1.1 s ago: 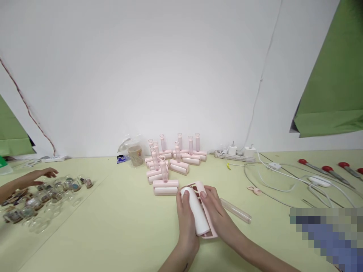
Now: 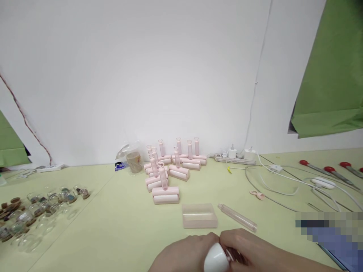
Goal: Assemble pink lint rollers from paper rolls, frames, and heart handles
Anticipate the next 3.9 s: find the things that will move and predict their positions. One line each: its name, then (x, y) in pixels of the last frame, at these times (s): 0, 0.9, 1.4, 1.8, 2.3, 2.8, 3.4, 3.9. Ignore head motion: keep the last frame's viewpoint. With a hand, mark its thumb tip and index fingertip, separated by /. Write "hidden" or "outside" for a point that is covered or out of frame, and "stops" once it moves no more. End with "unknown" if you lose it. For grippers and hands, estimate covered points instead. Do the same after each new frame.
white paper roll: (216, 259) (204, 210) (208, 234) (211, 239) (211, 239) (210, 243) (214, 245) (214, 243)
pink roller frame: (231, 258) (206, 197) (207, 222) (210, 226) (211, 227) (203, 232) (215, 233) (219, 233)
translucent roller cover: (200, 216) (206, 225) (209, 238) (212, 243) (212, 244) (212, 247) stops
clear pink handle tube: (238, 217) hidden hidden (217, 203) (213, 217) (212, 215) (211, 211) (209, 207)
pink heart handle cap: (258, 194) (258, 194) (258, 194) (258, 194) (258, 194) (258, 194) (256, 192) (209, 192)
left hand: outside/(222, 259) (198, 234)/(188, 203) (202, 246)/(194, 210) (204, 250)/(199, 221) (205, 252)/(199, 220) (207, 253)/(200, 227) (222, 222)/(194, 177) (220, 214)/(224, 221)
right hand: (231, 271)/(235, 270) (218, 205)/(209, 199) (220, 212)/(211, 208) (220, 208)/(214, 205) (216, 221)/(212, 218) (213, 230)/(213, 236) (246, 192)/(254, 197) (210, 188)/(208, 200)

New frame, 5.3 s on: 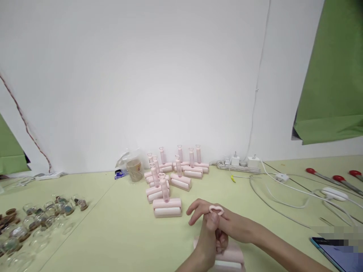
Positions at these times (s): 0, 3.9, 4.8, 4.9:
white paper roll: (227, 266) (202, 200) (226, 194) (229, 193)
pink roller frame: (229, 254) (202, 192) (226, 187) (229, 186)
translucent roller cover: (228, 270) (203, 203) (226, 198) (228, 197)
clear pink handle tube: (216, 230) (204, 178) (225, 176) (227, 175)
pink heart handle cap: (216, 211) (204, 166) (225, 163) (227, 163)
pink roller frame with heart handle: (167, 202) (167, 203) (137, 196) (138, 195)
white paper roll: (167, 211) (170, 212) (140, 202) (141, 201)
translucent roller cover: (167, 215) (170, 216) (141, 206) (141, 205)
left hand: (212, 211)/(223, 223) (167, 212)/(168, 200) (142, 200)/(138, 189) (144, 198)/(139, 190)
right hand: (206, 211)/(193, 228) (207, 196)/(205, 191) unknown

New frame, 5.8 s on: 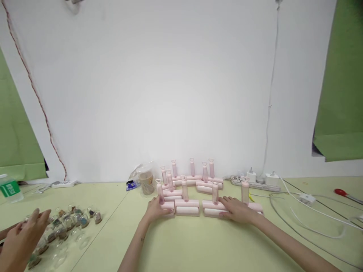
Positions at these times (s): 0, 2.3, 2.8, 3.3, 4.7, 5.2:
pink roller frame with heart handle: (164, 204) (166, 205) (175, 237) outside outside outside
white paper roll: (166, 212) (166, 210) (174, 244) outside outside outside
translucent roller cover: (166, 215) (166, 214) (176, 253) outside (215, 243) (215, 243)
left hand: (171, 210)/(164, 202) (165, 215)/(155, 203) (172, 248)/(164, 237) outside/(220, 238) outside/(232, 271) outside/(231, 268)

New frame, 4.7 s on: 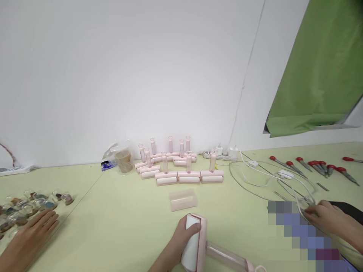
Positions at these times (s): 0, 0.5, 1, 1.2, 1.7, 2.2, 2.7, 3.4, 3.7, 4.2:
pink roller frame with heart handle: (203, 246) (199, 242) (201, 250) (209, 253) (226, 234) (222, 236) stops
white paper roll: (191, 243) (191, 241) (193, 245) (198, 245) (209, 228) (201, 216) (176, 200) (174, 197) (181, 182) (183, 179)
thin metal prying tool: hidden (251, 214) (221, 229) (221, 228) (226, 219) (226, 213) (200, 206) (201, 202) (208, 176) (206, 165)
left hand: (200, 223)/(195, 219) (198, 220)/(195, 218) (202, 226)/(200, 221) (208, 230)/(207, 222) (215, 214)/(206, 209) (209, 203)/(199, 200) (179, 202)/(176, 196) (176, 201)/(173, 195) (185, 188)/(186, 178) (188, 185)/(185, 172)
right hand: (308, 189)/(317, 207) (256, 237)/(246, 219) (236, 250)/(222, 230) (240, 245)/(222, 230) (241, 234)/(225, 219) (232, 218)/(223, 212) (208, 215)/(198, 206) (207, 210)/(199, 202) (208, 177)/(206, 178) (207, 158)/(211, 162)

